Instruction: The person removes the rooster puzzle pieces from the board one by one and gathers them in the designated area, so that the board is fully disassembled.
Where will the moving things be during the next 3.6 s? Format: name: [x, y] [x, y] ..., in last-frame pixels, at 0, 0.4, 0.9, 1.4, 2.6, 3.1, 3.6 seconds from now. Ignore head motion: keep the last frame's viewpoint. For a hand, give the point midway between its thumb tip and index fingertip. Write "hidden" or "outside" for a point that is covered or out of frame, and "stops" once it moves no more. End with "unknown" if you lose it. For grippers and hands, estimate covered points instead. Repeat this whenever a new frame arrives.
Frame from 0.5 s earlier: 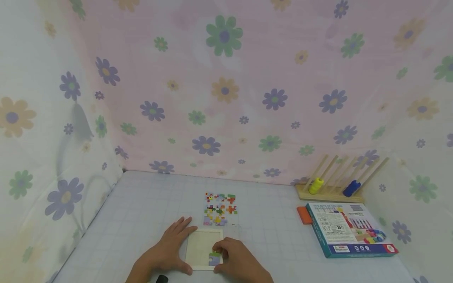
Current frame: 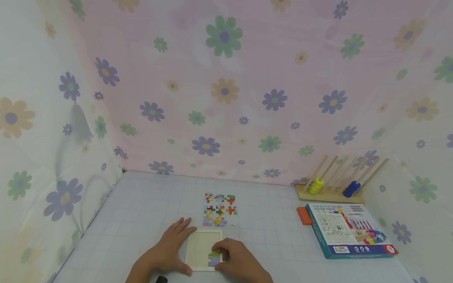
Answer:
green and lavender puzzle piece: [214, 259] [214, 260] [222, 244] [228, 230] [233, 221] stops
right hand: [217, 262] [217, 262] [224, 245] [230, 231] [237, 222] stops

